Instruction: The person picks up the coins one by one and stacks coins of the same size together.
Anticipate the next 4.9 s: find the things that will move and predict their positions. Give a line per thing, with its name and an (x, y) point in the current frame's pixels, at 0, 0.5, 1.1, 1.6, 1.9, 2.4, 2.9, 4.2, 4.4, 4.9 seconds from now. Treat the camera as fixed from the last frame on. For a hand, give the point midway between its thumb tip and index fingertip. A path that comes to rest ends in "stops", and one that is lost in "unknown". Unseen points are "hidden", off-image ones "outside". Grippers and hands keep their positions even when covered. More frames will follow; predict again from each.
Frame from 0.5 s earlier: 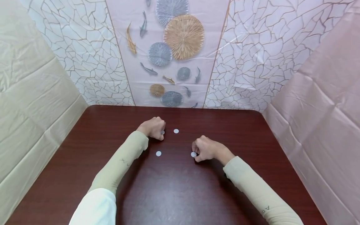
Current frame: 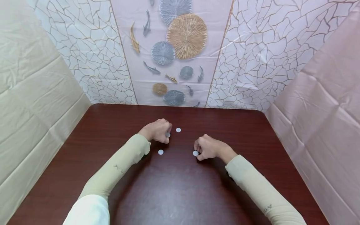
small silver coin: (168, 135) (174, 144) (178, 151) stops
small silver coin: (178, 130) (178, 130) (178, 130) (178, 130) (178, 130) (178, 130) (177, 130) (183, 132) (186, 136) (187, 146)
left hand: (171, 136) (177, 145) (182, 152) stops
right hand: (201, 154) (200, 154) (200, 148) (191, 135) (186, 131) (182, 129) (180, 130) (188, 133) (190, 137) (191, 146)

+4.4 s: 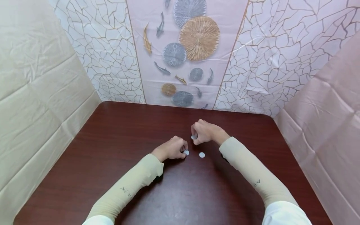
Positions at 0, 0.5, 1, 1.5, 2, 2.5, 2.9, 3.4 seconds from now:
small silver coin: (193, 137) (194, 147) (190, 151) (188, 152) stops
right hand: (197, 138) (198, 148) (195, 151) (192, 153) stops

